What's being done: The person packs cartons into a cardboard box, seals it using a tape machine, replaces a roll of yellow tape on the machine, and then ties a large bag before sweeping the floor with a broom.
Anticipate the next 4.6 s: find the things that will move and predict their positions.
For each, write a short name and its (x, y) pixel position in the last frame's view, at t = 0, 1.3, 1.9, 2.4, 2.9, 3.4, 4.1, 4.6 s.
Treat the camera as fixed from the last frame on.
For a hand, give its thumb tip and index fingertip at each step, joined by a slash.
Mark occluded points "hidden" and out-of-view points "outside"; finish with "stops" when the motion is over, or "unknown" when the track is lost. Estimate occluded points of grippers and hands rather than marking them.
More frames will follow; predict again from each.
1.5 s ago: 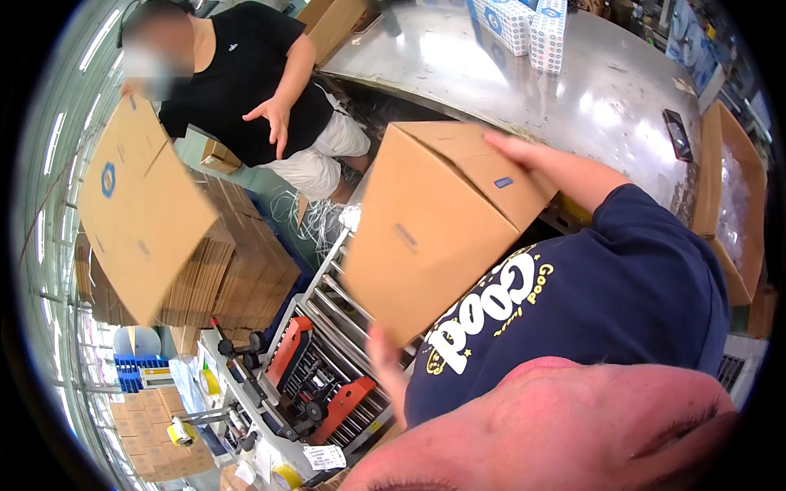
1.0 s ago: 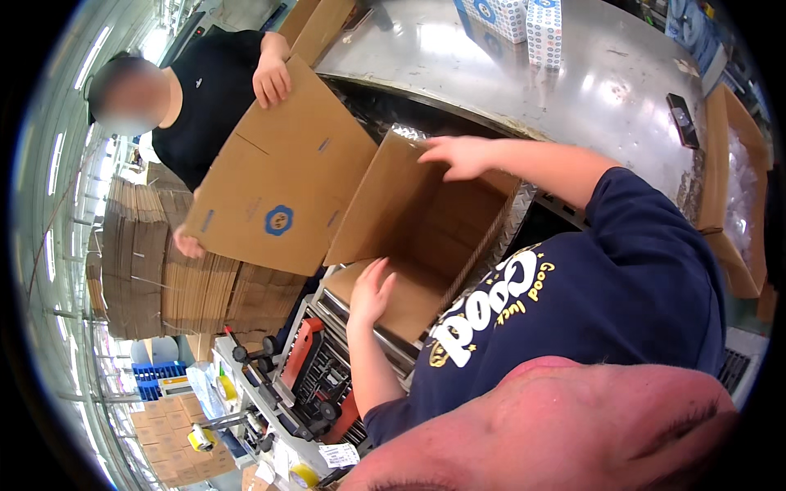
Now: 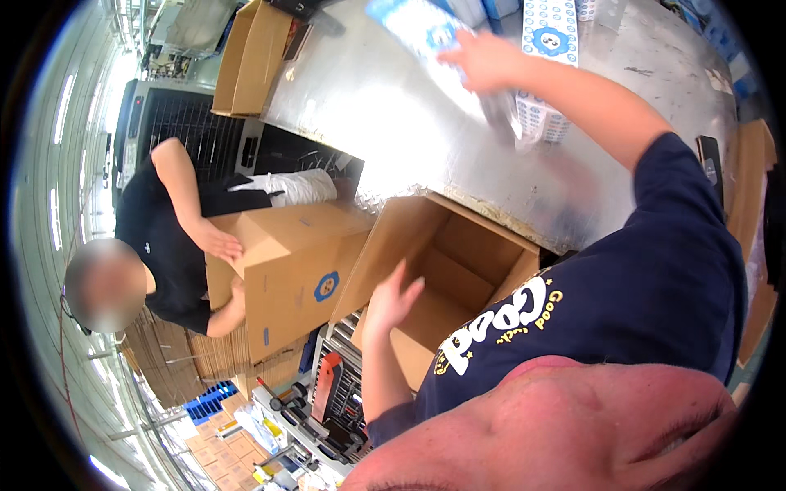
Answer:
bunch of three blue-and-white cartons: (485, 52) (570, 117) (583, 109) (592, 141) (537, 138) (310, 479) (395, 344) (473, 267)
left hand: (419, 283)/(401, 261) (468, 135)/(464, 121) (484, 135)/(467, 112) (506, 162)/(498, 141) (486, 239)/(482, 194) (241, 404)/(239, 392) (410, 328)/(405, 316) (442, 298)/(428, 278)
right hand: (469, 85)/(444, 58) (729, 216)/(724, 201) (641, 4)/outside (642, 109)/(633, 76) (641, 103)/(614, 90) (428, 376)/(391, 338) (684, 209)/(709, 196) (711, 185)/(717, 176)

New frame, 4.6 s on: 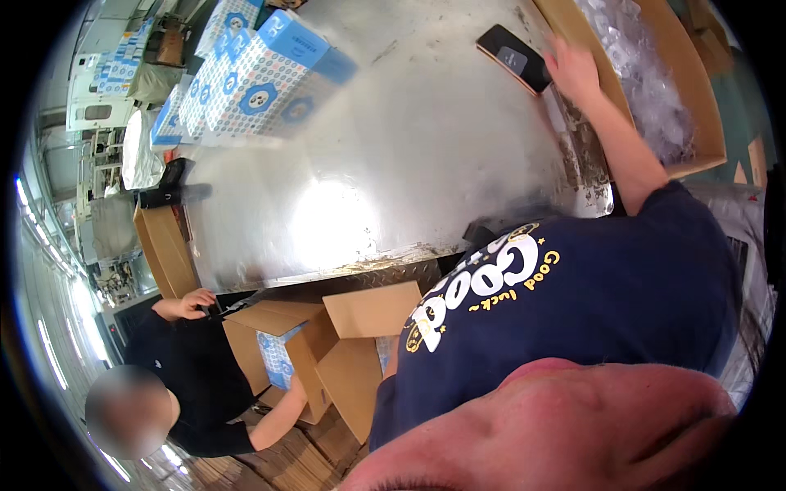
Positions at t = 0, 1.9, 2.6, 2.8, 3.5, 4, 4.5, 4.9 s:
bunch of three blue-and-white cartons: (252, 80) (252, 80) (252, 80) (252, 80) (252, 80) (252, 96) (225, 122) (291, 129)
small clear plastic packet: hidden hidden outside (352, 229) hidden hidden hidden hidden
left hand: (409, 327)/(390, 319) (435, 279)/(426, 272) (418, 296)/(411, 288) (366, 290)/(361, 277) (357, 210)/(344, 195) (239, 117)/(224, 147) (195, 179)/(197, 186) (270, 181)/(273, 174)
right hand: (549, 54)/(549, 40) (603, 67)/(606, 53) outside (346, 223)/(339, 225) (608, 3)/outside (282, 7)/(282, 9) (235, 80)/(228, 73) (351, 70)/(345, 62)

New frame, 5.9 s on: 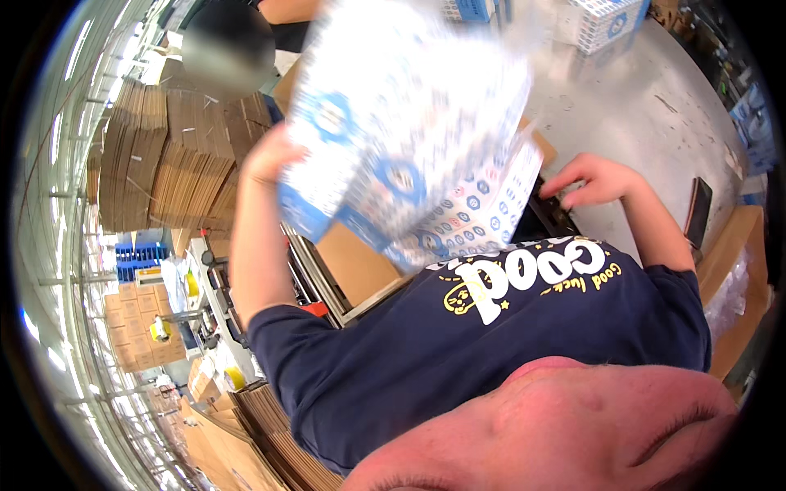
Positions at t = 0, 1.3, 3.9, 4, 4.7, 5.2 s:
brown cardboard box: (375, 252) (403, 202) hidden hidden hidden hidden
bunch of three blue-and-white cartons: (411, 135) (404, 183) hidden hidden hidden hidden
large yellow tape roll: hidden hidden (588, 194) (587, 195) (558, 248) (529, 271)
left hand: (312, 151)/(326, 124) (402, 234)/(371, 203) (467, 327)/(465, 315) (466, 326)/(465, 314) (518, 250)/(509, 224) (523, 237)/(528, 234)
right hand: (565, 191)/(544, 177) (404, 134)/(401, 126) (567, 210)/(584, 185) (568, 210)/(584, 185) (563, 253)/(569, 240) (538, 280)/(538, 264)

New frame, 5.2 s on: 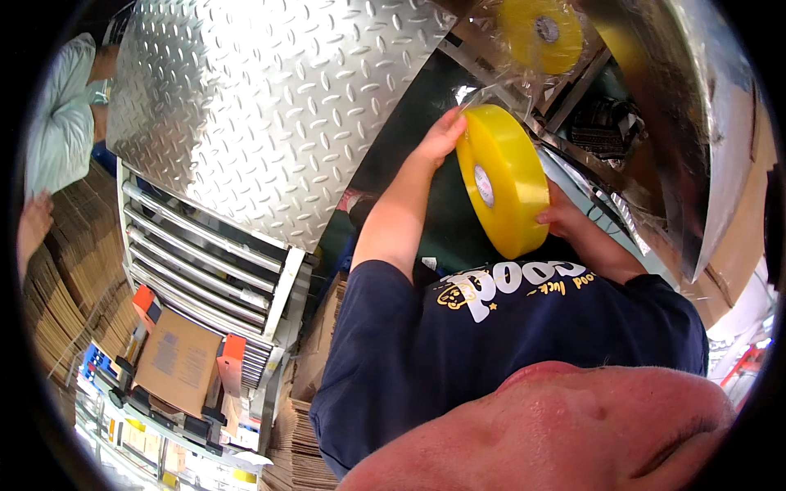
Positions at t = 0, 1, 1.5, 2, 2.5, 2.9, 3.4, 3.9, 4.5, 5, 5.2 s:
large yellow tape roll: (501, 180) (452, 164) (392, 166) (450, 170) (379, 193) (278, 207) (218, 244) (211, 258) (206, 244) (180, 299) (199, 298)
clear plastic wrap: (497, 96) (438, 113) (593, 28) hidden hidden hidden hidden hidden hidden hidden hidden
left hand: (466, 116)/(465, 104) (438, 195)/(429, 155) (392, 201)/(375, 166) (439, 208)/(432, 170) (325, 264)/(288, 226) (337, 263)/(273, 220) (183, 285)/(181, 255) (187, 292)/(179, 252) (182, 259)/(176, 232) (202, 328)/(170, 305) (226, 324)/(208, 304)
right hand: (541, 214)/(517, 166) (459, 147)/(454, 130) (589, 43)/(602, 48) (577, 64)/(577, 55) (457, 138)/(426, 151) (262, 201)/(278, 180) (188, 306)/(160, 286) (177, 289)/(163, 288) (156, 264)/(152, 258) (180, 310)/(180, 302) (171, 335)/(169, 327)

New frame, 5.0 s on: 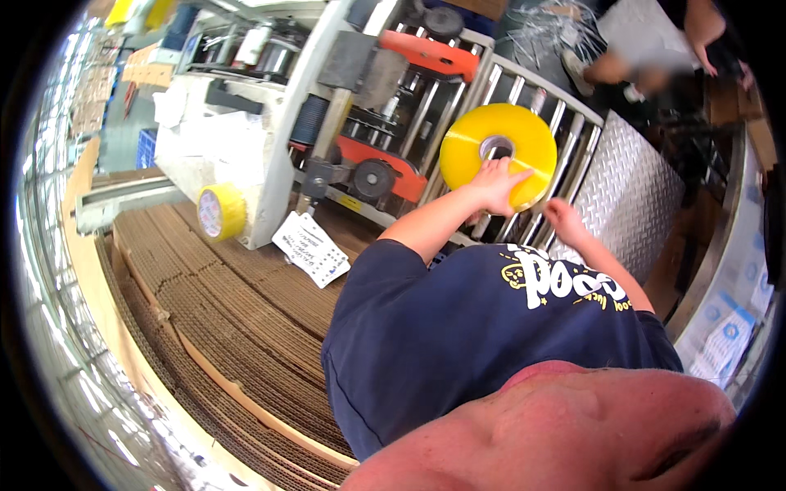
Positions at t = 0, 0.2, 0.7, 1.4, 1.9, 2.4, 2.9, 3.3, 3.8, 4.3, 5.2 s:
large yellow tape roll: (497, 153) (468, 152) stops
small yellow tape roll: (135, 10) (135, 10) (135, 10) (135, 10) (135, 10) (135, 10) (135, 10) (135, 10) (143, 12) (157, 6) (149, 23)
left hand: (510, 210)/(525, 171) (481, 212)/(490, 187) (258, 99)/(241, 95) (225, 24)/(208, 23) (211, 27)/(207, 16) (216, 26)/(217, 13) (214, 26)/(224, 13) (354, 116)/(371, 76) (114, 31)/(113, 25) (111, 19)/outside (105, 42)/(126, 3)
right hand: (547, 212)/(547, 209) (525, 185)/(525, 180) (501, 124)/(498, 119) outside outside outside outside outside outside outside (128, 37)/(115, 13)

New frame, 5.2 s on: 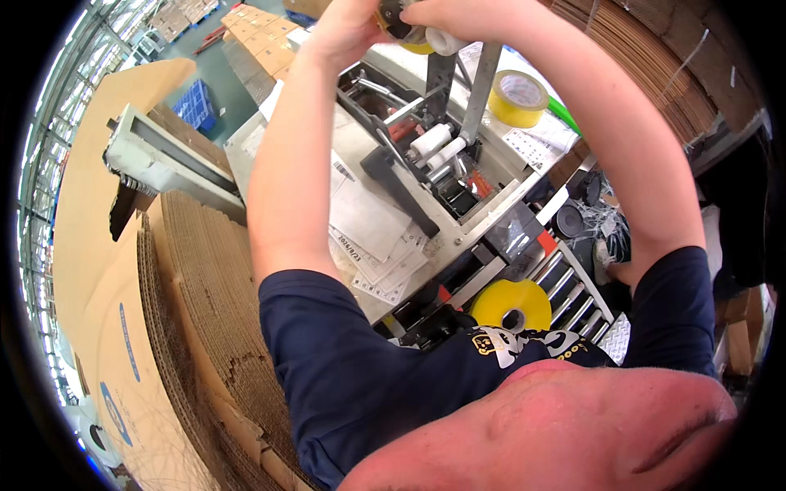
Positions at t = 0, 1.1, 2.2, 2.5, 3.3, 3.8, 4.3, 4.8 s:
small yellow tape roll: (408, 22) (368, 14) (386, 12) (400, 16) (269, 118) (558, 88) (524, 91) (524, 91)
left hand: outside (371, 21)/outside (373, 34)/outside (400, 34)/outside (336, 44)/outside (569, 48)/(570, 28) (546, 95)/(537, 73) (498, 370)/(518, 335)
right hand: (403, 17)/outside (435, 58)/(410, 6) (440, 70)/(429, 3) (440, 48)/outside (438, 66)/outside (594, 312)/(598, 300) (564, 388)/(567, 377) (548, 413)/(550, 404)

